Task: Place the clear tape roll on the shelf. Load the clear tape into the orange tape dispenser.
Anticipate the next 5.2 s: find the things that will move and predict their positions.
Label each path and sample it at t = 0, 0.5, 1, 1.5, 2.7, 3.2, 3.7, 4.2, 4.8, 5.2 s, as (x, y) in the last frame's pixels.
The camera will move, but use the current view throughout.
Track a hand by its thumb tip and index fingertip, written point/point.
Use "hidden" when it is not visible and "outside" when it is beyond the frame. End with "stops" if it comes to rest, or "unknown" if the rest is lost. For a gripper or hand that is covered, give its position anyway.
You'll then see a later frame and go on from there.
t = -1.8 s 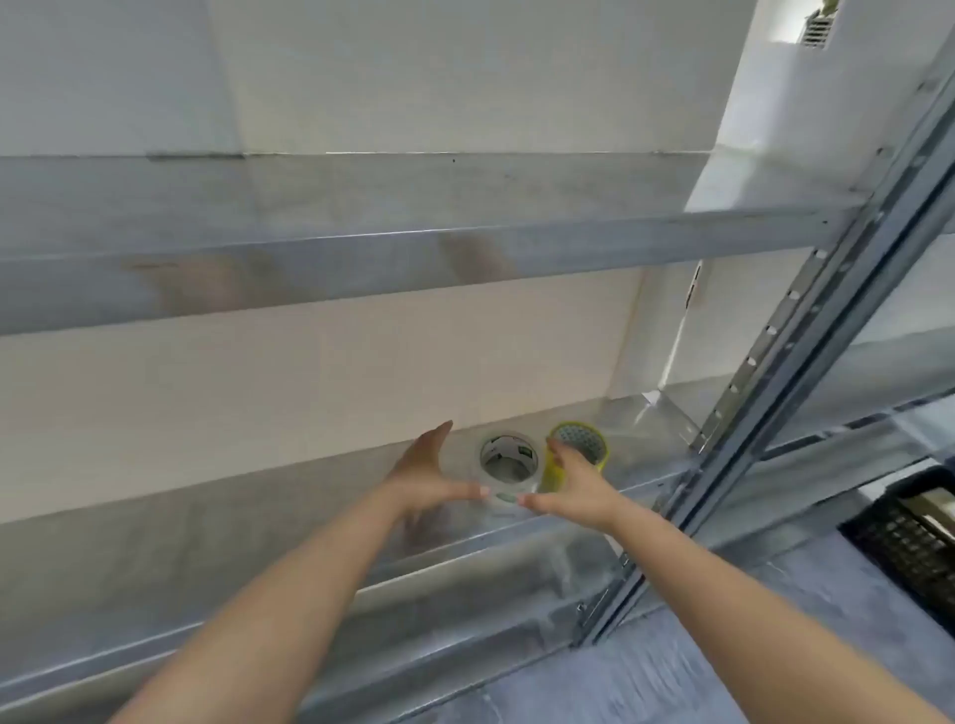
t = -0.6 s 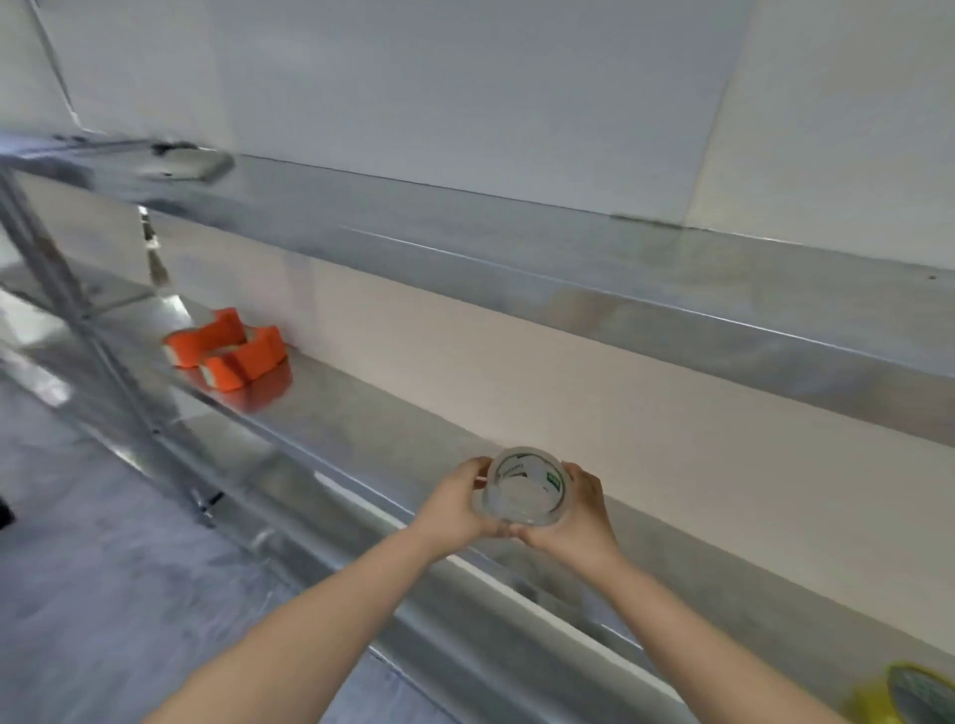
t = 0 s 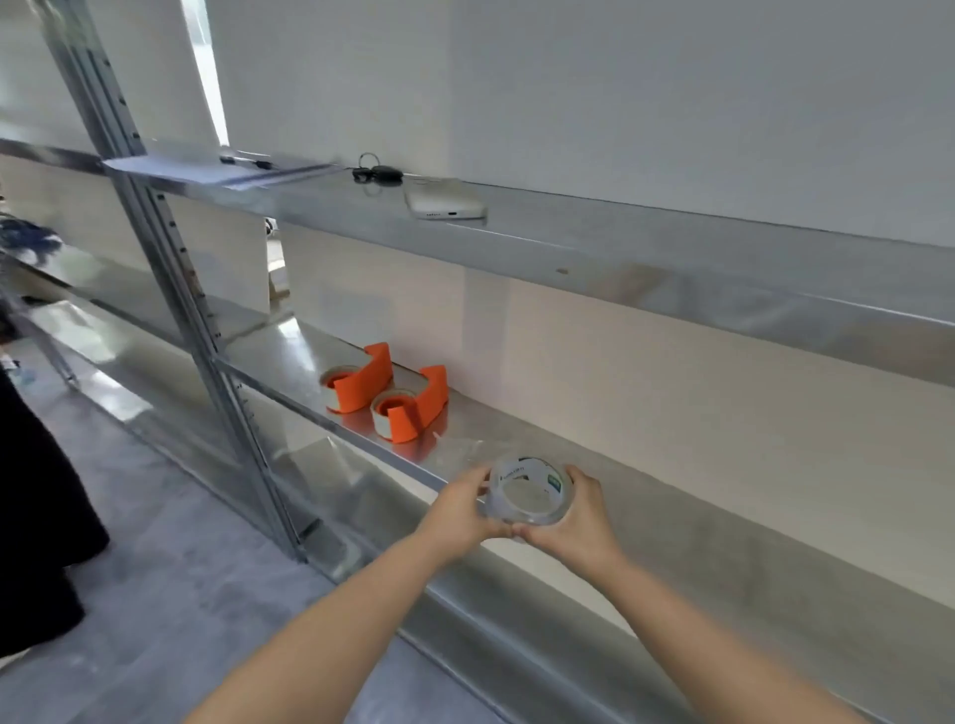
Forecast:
clear tape roll: (528, 491) (484, 447) (484, 452) (464, 434) (464, 434) (464, 434) (464, 434) (464, 434) (466, 433) (450, 376)
orange tape dispenser: (419, 406) (419, 406) (419, 406) (416, 404) (411, 367) (401, 384) (395, 374) (389, 381) (394, 379) (405, 384)
empty tape core: (392, 413) (392, 413) (392, 413) (385, 404) (343, 336) (315, 334) (509, 406) (529, 466) (477, 433) (477, 433)
left hand: (528, 534)/(510, 466) (456, 470)/(459, 429) (440, 453)/(452, 420) (382, 435)/(387, 392) (357, 323)/(366, 325) (358, 334)/(384, 344) (360, 330)/(376, 338) (358, 342)/(374, 352) (360, 344)/(376, 350) (372, 344)/(390, 356)
right hand: (502, 535)/(538, 483) (462, 471)/(498, 439) (467, 469)/(529, 439) (378, 410)/(408, 391) (401, 394)/(413, 384) (347, 362)/(366, 336) (532, 425)/(588, 421) (557, 496)/(610, 462) (454, 448)/(507, 415) (477, 365)/(477, 374)

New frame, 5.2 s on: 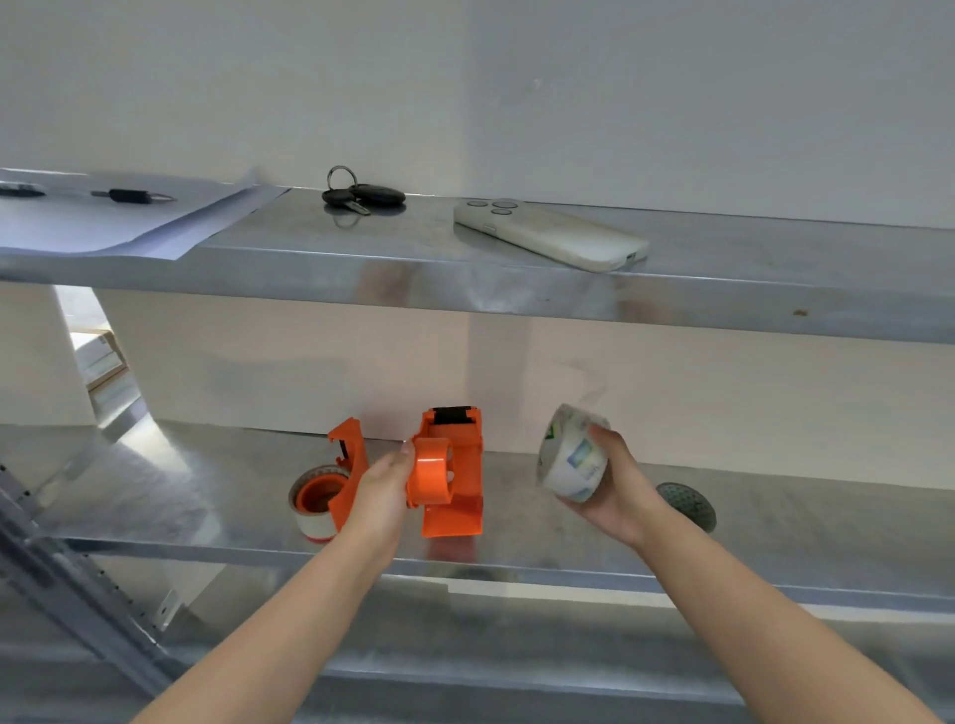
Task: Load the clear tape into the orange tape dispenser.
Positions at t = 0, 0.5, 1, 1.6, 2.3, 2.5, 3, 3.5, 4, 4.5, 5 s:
clear tape roll: (571, 454) (481, 467) (456, 480) (469, 499) (454, 490) (453, 502) (466, 531) (471, 527) (475, 523) (461, 507) (468, 514)
orange tape dispenser: (448, 472) (492, 463) (495, 471) (501, 470) (486, 463) (480, 481) (501, 509) (518, 513) (519, 507) (494, 485) (481, 490)
left hand: (409, 438)/(435, 445) (452, 434)/(479, 437) (421, 439)/(465, 452) (426, 471)/(477, 483) (425, 460)/(471, 465) (451, 469)/(476, 478) (451, 496)/(481, 501) (444, 479)/(479, 484) (447, 475)/(484, 477) (415, 469)/(466, 485) (428, 490)/(454, 511)
right hand: (583, 427)/(556, 433) (477, 457)/(492, 430) (491, 453)/(520, 415) (487, 517)/(483, 485) (486, 456)/(521, 438) (455, 426)/(458, 409) (531, 383)/(530, 387) (525, 463)/(510, 463) (528, 465)/(512, 470) (489, 501)/(481, 473) (490, 480)/(481, 467)

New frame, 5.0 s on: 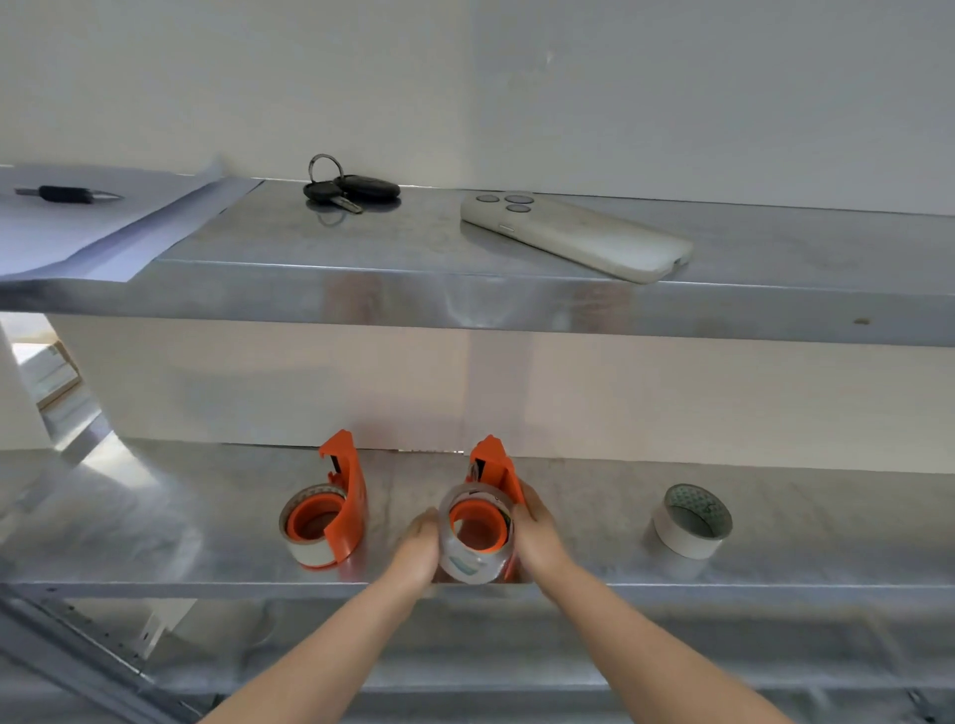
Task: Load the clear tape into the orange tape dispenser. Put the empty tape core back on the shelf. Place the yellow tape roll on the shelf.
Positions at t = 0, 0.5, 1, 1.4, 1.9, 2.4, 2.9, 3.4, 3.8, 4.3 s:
empty tape core: (692, 521) (692, 521) (701, 516) (691, 514) outside outside outside outside outside outside
left hand: (433, 508)/(461, 528) (427, 505)/(445, 515) (601, 501)/(591, 470) (687, 543)/(681, 500) (933, 583)/(907, 528) outside outside outside outside outside
right hand: (499, 494)/(488, 480) (495, 493)/(500, 481) (671, 539)/(700, 519) (687, 541)/(706, 513) (946, 582)/outside outside outside outside outside outside

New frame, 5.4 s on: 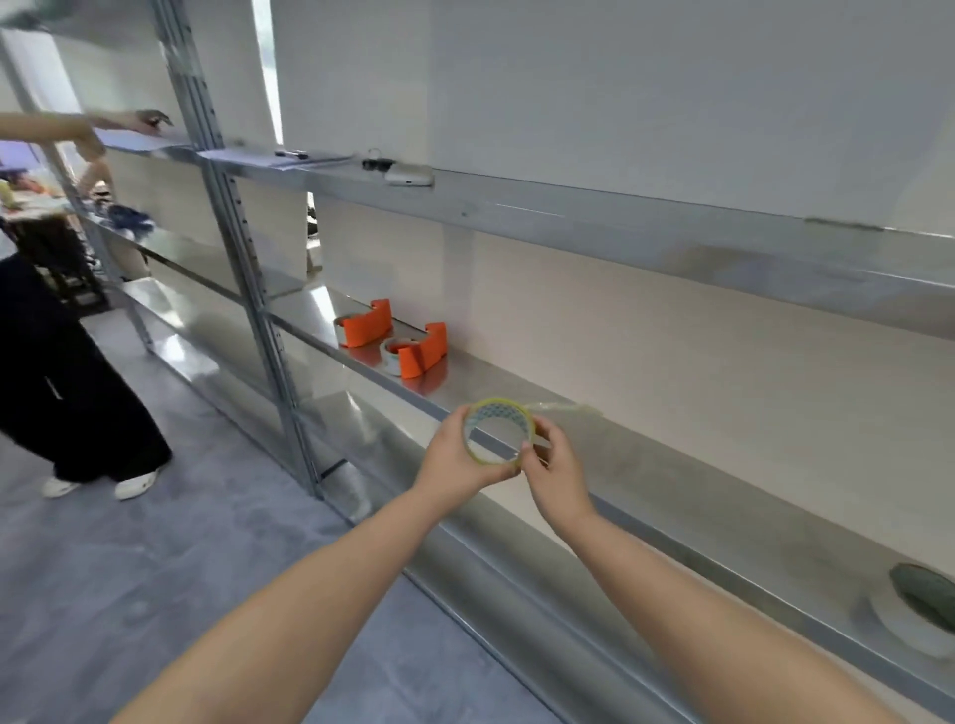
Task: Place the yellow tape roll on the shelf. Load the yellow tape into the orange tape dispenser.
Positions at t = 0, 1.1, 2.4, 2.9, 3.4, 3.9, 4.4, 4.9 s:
yellow tape roll: (497, 431) (436, 365) stops
orange tape dispenser: (367, 324) (367, 324) (364, 324) (376, 318) (380, 292) (391, 292) (380, 308) (386, 307)
empty tape core: (348, 330) (348, 330) (339, 313) (344, 305) (338, 283) (330, 277) (463, 325) (417, 303)
left hand: (530, 465)/(490, 413) (427, 384)/(435, 356) (352, 328)/(341, 321) (350, 320)/(351, 311) (347, 303)/(353, 298) (344, 291)/(360, 296) (346, 307)/(346, 302) (351, 306)/(349, 301)
right hand: (523, 443)/(525, 419) (452, 372)/(459, 362) (341, 320)/(359, 302) (355, 318)/(376, 312) (370, 293)/(389, 278) (340, 303)/(364, 275) (464, 348)/(504, 327) (457, 379)/(506, 356)

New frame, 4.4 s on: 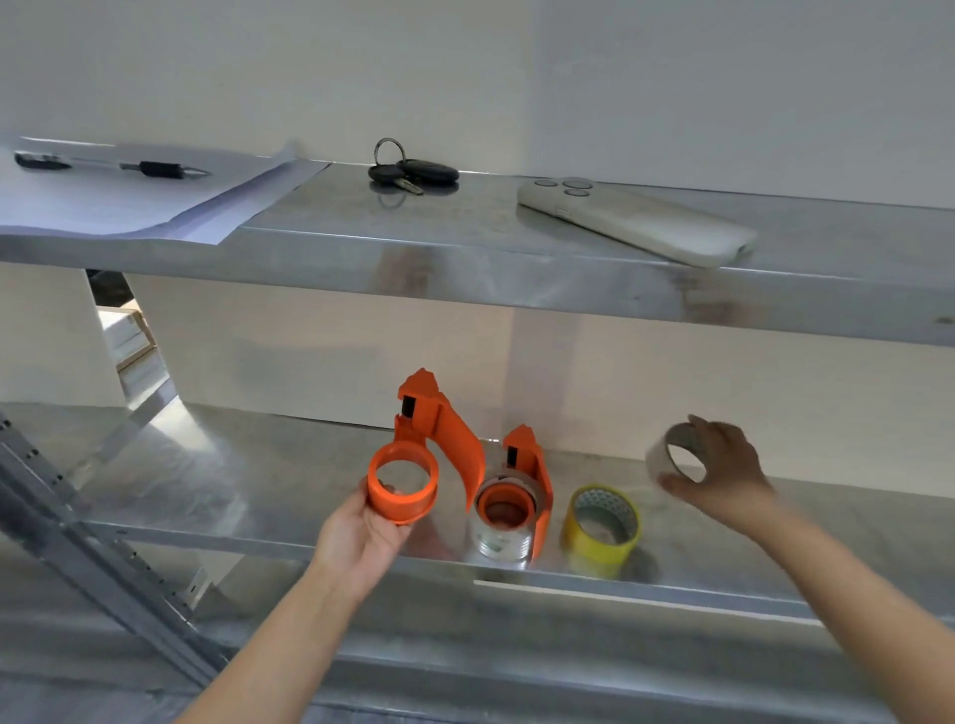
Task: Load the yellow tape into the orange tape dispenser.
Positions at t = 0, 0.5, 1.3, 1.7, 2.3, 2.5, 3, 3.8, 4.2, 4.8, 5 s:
yellow tape roll: (601, 527) (601, 527) (543, 423) (446, 464) (439, 473) (445, 470) (455, 485) (473, 535) (474, 522) (473, 515) (462, 498)
orange tape dispenser: (427, 448) (435, 440) (465, 436) (470, 421) (466, 428) (473, 434) (482, 444) (518, 507) (522, 500) (520, 483) (499, 460)
empty tape core: (679, 455) (696, 487) (723, 537) stops
left hand: (372, 479)/(390, 478) (378, 471)/(392, 471) (403, 454)/(435, 448) (395, 434)/(454, 436) (425, 461)/(423, 468) (432, 463)/(425, 472) (472, 487)/(469, 452) (480, 544)/(482, 512) (490, 533)/(485, 502) (486, 512)/(475, 498) (465, 495)/(461, 494)
right hand: (659, 481)/(688, 422) (647, 528)/(681, 457) (520, 464)/(544, 364) (450, 514)/(434, 408) (475, 488)/(474, 412) (492, 491)/(491, 441) (508, 473)/(514, 447) (518, 367)/(507, 365) (565, 362)/(557, 362) (561, 448)/(557, 444) (515, 464)/(485, 457)

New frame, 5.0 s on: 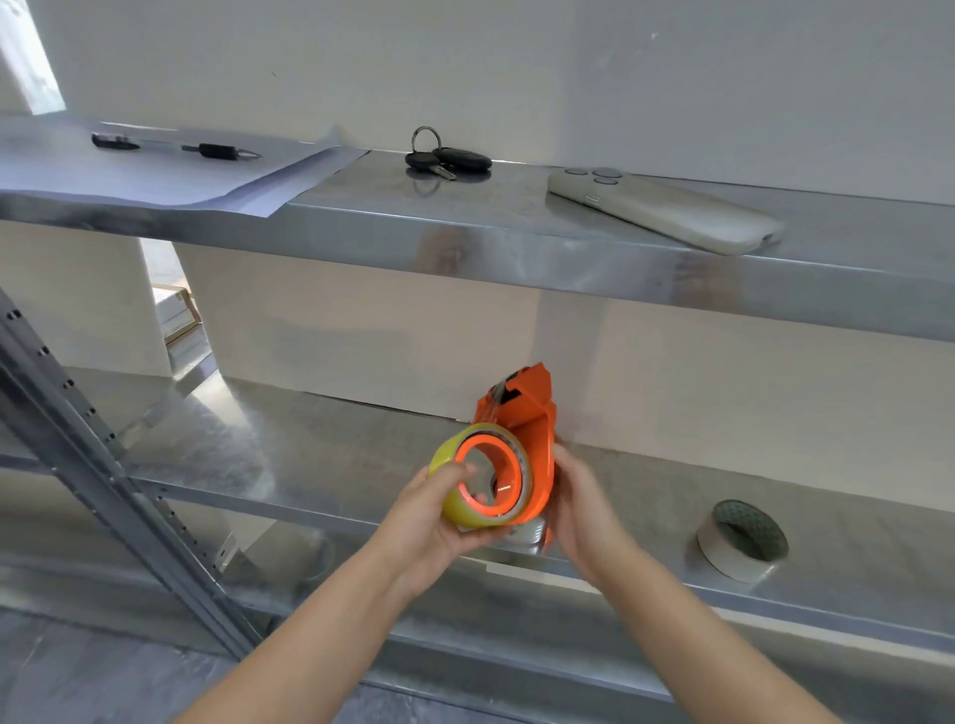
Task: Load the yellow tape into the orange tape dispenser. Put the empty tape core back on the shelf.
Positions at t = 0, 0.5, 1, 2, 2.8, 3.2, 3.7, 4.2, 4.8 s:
yellow tape roll: (479, 475) (422, 476) (410, 478) (403, 484) (405, 475) hidden hidden hidden hidden
orange tape dispenser: (516, 442) (441, 446) (431, 462) (425, 467) (430, 456) (430, 456) hidden hidden hidden
empty tape core: (742, 540) (742, 540) (742, 540) (742, 540) (745, 539) (780, 532) outside outside outside
left hand: (482, 472)/(478, 471) (406, 448)/(428, 465) (388, 447)/(395, 489) (381, 457)/(386, 465) (700, 529)/(685, 471) (773, 555)/(770, 515) outside outside outside
right hand: (532, 446)/(504, 439) (453, 445)/(442, 426) (435, 460)/(443, 436) (430, 450)/(448, 448) (729, 539)/(824, 524) (768, 553)/(808, 540) outside outside outside

